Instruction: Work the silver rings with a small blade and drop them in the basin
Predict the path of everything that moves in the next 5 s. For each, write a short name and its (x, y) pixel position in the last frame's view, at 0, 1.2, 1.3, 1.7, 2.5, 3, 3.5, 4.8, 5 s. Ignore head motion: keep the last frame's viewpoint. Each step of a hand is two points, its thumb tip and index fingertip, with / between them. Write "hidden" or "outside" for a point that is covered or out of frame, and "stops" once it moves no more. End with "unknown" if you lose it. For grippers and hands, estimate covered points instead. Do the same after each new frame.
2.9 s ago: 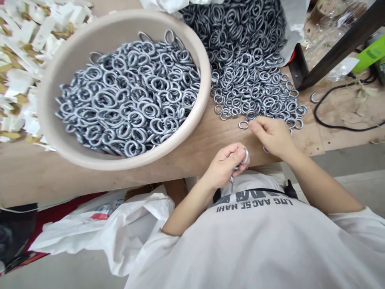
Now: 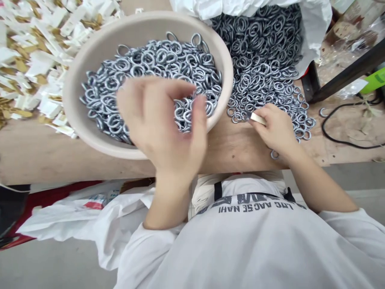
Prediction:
small blade with cream handle: (257, 118) (255, 152) (255, 152) (268, 122) (261, 139) (249, 151) (268, 124) (255, 144) (250, 151)
bunch of silver rings: hidden (248, 148) (248, 148) (250, 156) (250, 146) (244, 146) (250, 155) (243, 148) (244, 148)
left hand: (219, 121)/(214, 104) (247, 137)/(245, 152) (247, 136)/(245, 152) (253, 149)/(250, 164) (249, 137)/(246, 151) (246, 134)/(242, 150) (250, 140)/(244, 156) (244, 135)/(243, 152) (243, 135)/(243, 151)
right hand: (252, 120)/(252, 121) (250, 157)/(264, 162) (249, 157)/(264, 163) (259, 124)/(266, 125) (246, 146)/(256, 146) (242, 156)/(253, 159) (260, 126)/(268, 139) (248, 147)/(254, 152) (244, 156)/(258, 162)

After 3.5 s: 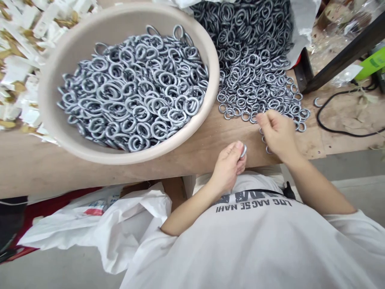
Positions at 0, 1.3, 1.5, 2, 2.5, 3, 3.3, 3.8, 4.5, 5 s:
small blade with cream handle: (260, 118) (247, 140) (243, 147) (254, 118) (254, 130) (249, 138) (245, 146) (247, 122) (248, 143) (247, 148)
bunch of silver rings: (243, 152) (235, 145) (236, 145) (228, 149) (237, 158) (238, 155) (236, 146) (234, 152) (235, 148) (232, 144)
left hand: (241, 136)/(238, 153) (235, 131)/(236, 149) (234, 132)/(236, 148) (228, 130)/(232, 147) (234, 130)/(247, 147) (243, 136)/(242, 150) (236, 132)/(236, 148) (237, 141)/(239, 154) (237, 133)/(239, 146) (233, 129)/(232, 145)
right hand: (252, 121)/(261, 134) (240, 144)/(247, 148) (237, 153)/(252, 158) (250, 121)/(257, 119) (242, 132)/(245, 139) (241, 141)/(240, 139) (241, 150)/(249, 154) (242, 126)/(247, 121) (237, 146)/(236, 142) (235, 152)/(246, 146)

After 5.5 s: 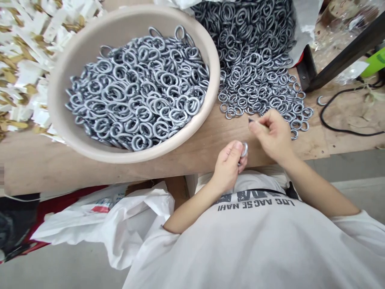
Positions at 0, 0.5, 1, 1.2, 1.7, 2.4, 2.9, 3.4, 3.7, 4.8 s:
small blade with cream handle: (254, 121) (245, 111) (250, 128) (245, 139) (242, 143) (248, 113) (247, 131) (242, 141) (242, 142) (251, 127)
bunch of silver rings: (243, 152) (219, 150) (239, 146) (233, 144) (235, 147) (218, 146) (236, 146) (235, 145) (235, 147) (240, 148)
left hand: (242, 139)/(238, 154) (221, 134)/(226, 133) (238, 132)/(239, 144) (233, 130)/(234, 144) (236, 133)/(235, 148) (219, 133)/(227, 134) (238, 131)/(238, 143) (237, 131)/(235, 144) (238, 134)/(235, 145) (240, 128)/(247, 144)
right hand: (248, 127)/(256, 129) (234, 115)/(241, 119) (236, 132)/(244, 138) (234, 146)/(242, 141) (236, 144)/(252, 152) (235, 116)/(241, 122) (232, 134)/(244, 137) (235, 145)/(249, 149) (234, 146)/(251, 150) (239, 130)/(243, 137)

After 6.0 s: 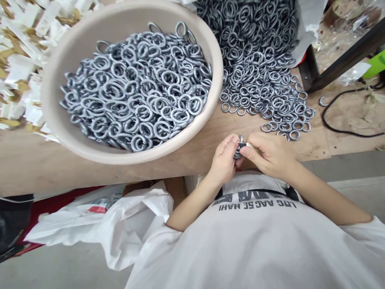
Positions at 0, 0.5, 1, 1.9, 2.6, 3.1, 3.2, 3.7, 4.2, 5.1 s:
small blade with cream handle: (245, 145) (240, 113) (254, 127) (248, 141) (233, 111) (255, 116) (255, 116) (278, 122) (263, 133) (252, 113)
bunch of silver rings: (239, 149) (224, 154) (244, 147) (236, 150) (226, 154) (206, 138) (186, 82) hidden hidden hidden
bunch of silver rings: hidden hidden hidden hidden hidden hidden hidden (257, 123) (235, 133) (199, 156)
left hand: (243, 138)/(241, 151) (225, 139)/(228, 148) (245, 132)/(246, 144) (237, 127)/(239, 145) (226, 135)/(231, 150) (211, 122)/(214, 132) (206, 94)/(193, 99) (242, 132)/(243, 112) (237, 128)/(238, 138) (199, 157)/(206, 151)
right hand: (242, 144)/(254, 152) (241, 115)/(244, 113) (241, 129)/(249, 143) (244, 146)/(249, 151) (229, 118)/(230, 107) (246, 118)/(248, 120) (246, 121)/(247, 122) (260, 125)/(258, 125) (252, 135)/(255, 133) (236, 117)/(240, 106)

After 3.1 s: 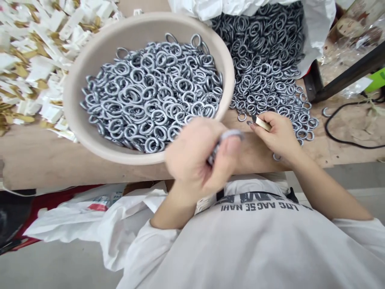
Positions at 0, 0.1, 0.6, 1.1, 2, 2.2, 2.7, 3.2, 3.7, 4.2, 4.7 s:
small blade with cream handle: (262, 124) (262, 124) (285, 131) (268, 140) (260, 121) (229, 90) (259, 146) (256, 155) (242, 121) (258, 137) (257, 151)
bunch of silver rings: (223, 144) (206, 93) hidden hidden hidden hidden hidden hidden hidden hidden hidden
bunch of silver rings: hidden hidden (265, 131) (242, 139) (209, 160) (216, 153) (251, 149) (251, 150) (241, 151) (248, 148) (251, 148)
left hand: (230, 132)/(228, 139) (223, 105)/(210, 107) (253, 140)/(257, 123) (244, 134)/(244, 144) (210, 161)/(215, 155) (211, 153)/(220, 147) (246, 141)/(250, 160) (249, 136)/(247, 155) (239, 143)/(244, 150) (248, 140)/(247, 152) (251, 136)/(246, 153)
right hand: (253, 125)/(255, 127) (252, 127)/(254, 128) (268, 134)/(265, 133) (258, 141)/(261, 139) (244, 124)/(249, 114) (213, 99)/(215, 79) (251, 150)/(251, 146) (249, 161)/(264, 166) (240, 126)/(245, 119) (247, 144)/(248, 144) (253, 155)/(260, 161)

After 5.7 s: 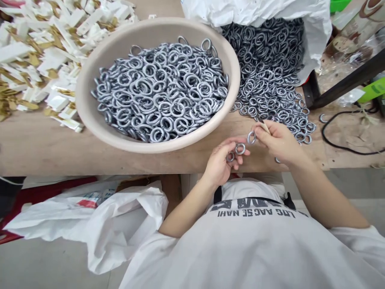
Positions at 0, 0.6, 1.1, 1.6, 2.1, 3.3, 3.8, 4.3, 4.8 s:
small blade with cream handle: (265, 128) (268, 140) (265, 133) (234, 114) (266, 133) (255, 148) (259, 149) (265, 139) (266, 131)
bunch of silver rings: (236, 153) (253, 150) (260, 167) hidden hidden hidden hidden hidden hidden
bunch of silver rings: hidden hidden hidden hidden (253, 145) (250, 146) (249, 143) (250, 145) (253, 153)
left hand: (238, 141)/(245, 143) (256, 138)/(252, 155) (260, 151)/(254, 168) unknown
right hand: (250, 126)/(251, 136) (260, 145)/(257, 145) (262, 139)/(268, 150) (236, 117)/(233, 111) (257, 134)/(255, 138) (252, 151)/(261, 158) (247, 152)/(251, 148) (254, 140)/(255, 144) (256, 135)/(257, 144)

